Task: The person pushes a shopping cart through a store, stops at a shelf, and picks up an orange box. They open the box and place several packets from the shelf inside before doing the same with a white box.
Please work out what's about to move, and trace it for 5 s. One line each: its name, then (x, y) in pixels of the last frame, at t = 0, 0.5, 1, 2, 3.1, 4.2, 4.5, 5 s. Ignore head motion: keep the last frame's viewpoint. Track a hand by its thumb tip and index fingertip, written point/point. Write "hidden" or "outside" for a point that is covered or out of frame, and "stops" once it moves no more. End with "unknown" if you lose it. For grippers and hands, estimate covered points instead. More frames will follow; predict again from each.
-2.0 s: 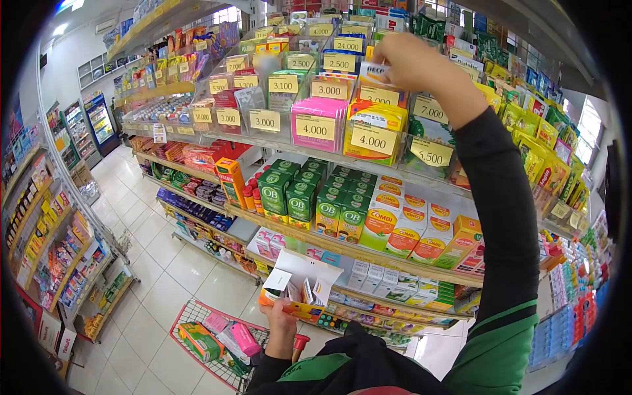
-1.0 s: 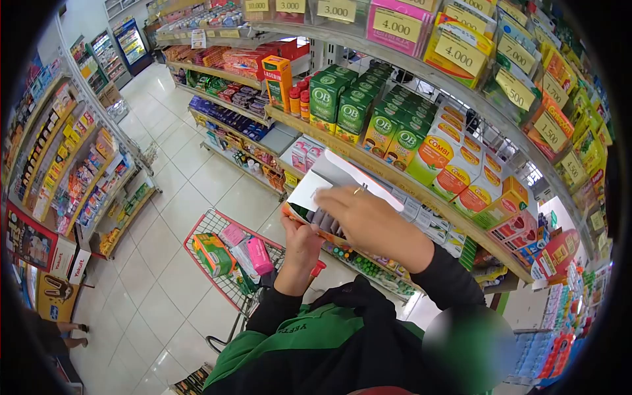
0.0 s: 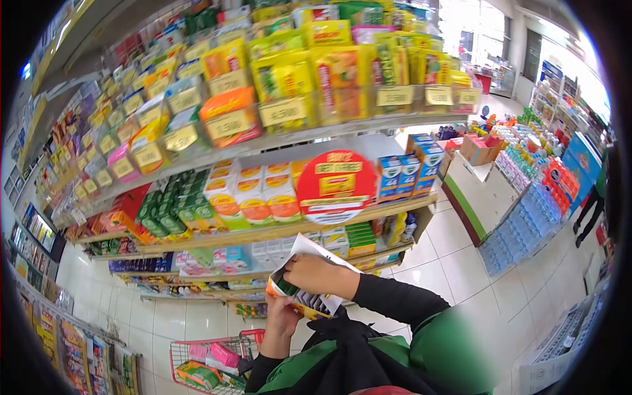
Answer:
orange medicine box: (304, 286) (334, 280) (293, 283) (316, 278) (314, 279) (320, 284) (322, 283) (322, 279)
green Antangin packet: (285, 283) (373, 249) (470, 62) (458, 37) (456, 39) (441, 48) (444, 54) hidden
left hand: (290, 301)/(283, 278) (320, 294)/(318, 274) (279, 299)/(280, 282) (314, 296)/(302, 287) (311, 296)/(301, 289) (321, 301)/(309, 290) (322, 301)/(310, 291) (311, 305)/(306, 289)
right hand: (298, 282)/(295, 278) (390, 253)/(383, 239) (472, 45)/(463, 50) (460, 36)/(452, 25) (456, 32)/(450, 26) (445, 50)/(443, 49) (449, 50)/(447, 51) (487, 74)/(479, 63)

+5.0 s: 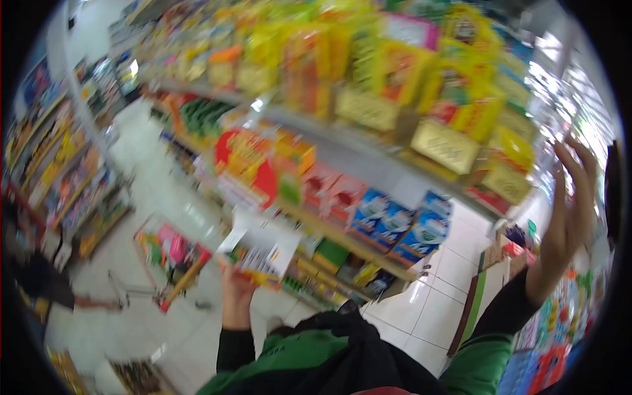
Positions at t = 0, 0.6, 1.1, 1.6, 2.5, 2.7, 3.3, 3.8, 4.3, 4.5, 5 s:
orange medicine box: (259, 251) (248, 248) (212, 243) (209, 230) (197, 243) (180, 261) (165, 268) stops
white and pink Sanmol box: hidden (166, 236) (166, 236) (166, 236) (166, 236) (166, 236) (160, 233) (145, 226) (154, 224) (166, 236) (188, 255)
left hand: (224, 258)/(239, 246) (205, 253)/(205, 230) (180, 238)/(180, 225) (182, 216)/(181, 214) (147, 222)/(145, 234) (130, 236)/(129, 248) (171, 229)/(161, 227) (147, 232)/(137, 235) (141, 229)/(159, 202) (150, 238)/(169, 203) (183, 237)/(197, 206)
right hand: (561, 170)/(556, 143) (246, 257)/(254, 236) (190, 251)/(185, 231) (189, 221)/(186, 204) (176, 241)/(178, 221) (159, 249)/(166, 238) (219, 253)/(228, 245) (219, 254)/(226, 245) (167, 227)/(167, 214) (179, 254)/(178, 234) (192, 266)/(205, 223)

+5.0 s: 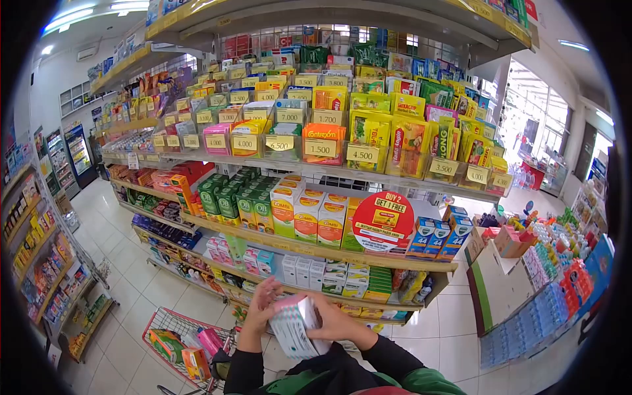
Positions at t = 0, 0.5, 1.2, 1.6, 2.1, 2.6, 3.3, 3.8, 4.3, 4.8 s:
white and pink Sanmol box: (297, 327) (277, 296) (232, 285) (212, 264) (213, 265) (217, 263) (217, 261) (216, 265) (220, 262) (221, 261)
left hand: (281, 313)/(276, 281) (280, 304)/(256, 276) (215, 279)/(216, 273) (197, 259)/(199, 254) (197, 261)/(197, 257) (200, 258)/(201, 255) (200, 256)/(200, 253) (198, 259)/(198, 256) (203, 259)/(201, 255) (205, 257)/(203, 253)
right hand: (305, 335)/(302, 291) (284, 309)/(287, 267) (325, 266)/(305, 238) (310, 57)/(298, 58) (323, 68)/(312, 68) (320, 69)/(307, 71) (331, 86)/(339, 90) (326, 85)/(340, 91) (314, 72)/(316, 71) (314, 74)/(318, 74)

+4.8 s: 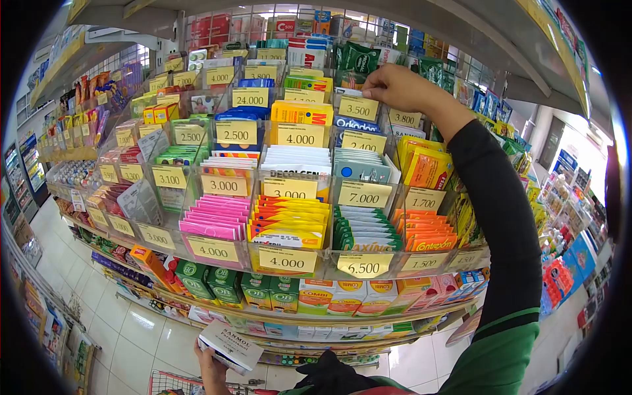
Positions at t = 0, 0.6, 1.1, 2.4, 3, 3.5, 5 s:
white and pink Sanmol box: (230, 348) (230, 346) (231, 345) (241, 358) outside outside (316, 367)
right hand: (364, 94)/(366, 92) (367, 83)/(370, 82) (416, 137)/(415, 138) (346, 357)/(320, 357) outside (331, 384)/(311, 387) (330, 362)/(325, 357)

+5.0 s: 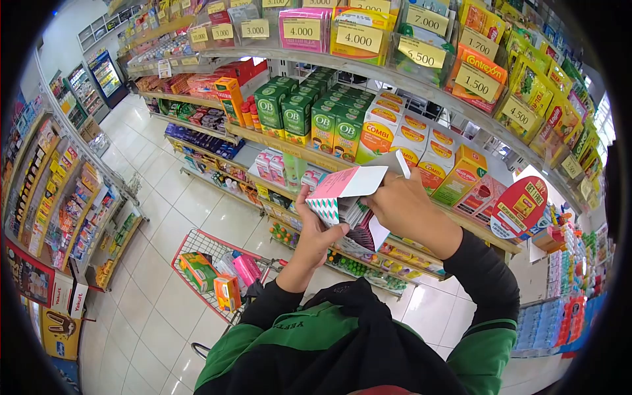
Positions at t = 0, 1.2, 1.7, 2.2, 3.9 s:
white and pink Sanmol box: (354, 202) (341, 203) (341, 194) (328, 190) hidden
white and green Neozep packet: hidden (539, 9) (545, 69) hidden hidden
left hand: (346, 227)/(308, 185) (315, 201)/(311, 185) (315, 190)/(320, 177) (304, 187)/(302, 172) unknown

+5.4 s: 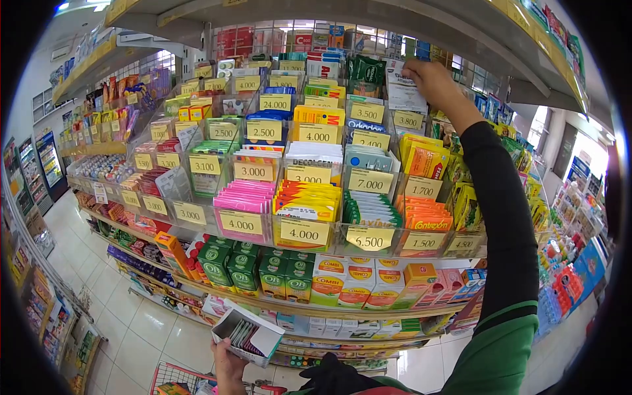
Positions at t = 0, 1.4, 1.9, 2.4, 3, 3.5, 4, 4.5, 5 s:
bunch of white Diatabs packets: (404, 87) (365, 77) (400, 67) (403, 83) (392, 52) (357, 89) (361, 81) (354, 91) (372, 69)
right hand: (406, 70)/(405, 69) (371, 80)/(372, 63) (408, 63)/(408, 51) (409, 97)/(404, 77) (395, 47)/(396, 45) (357, 78)/(356, 89) (361, 68)/(359, 81) (355, 79)/(353, 88) (379, 64)/(379, 54)

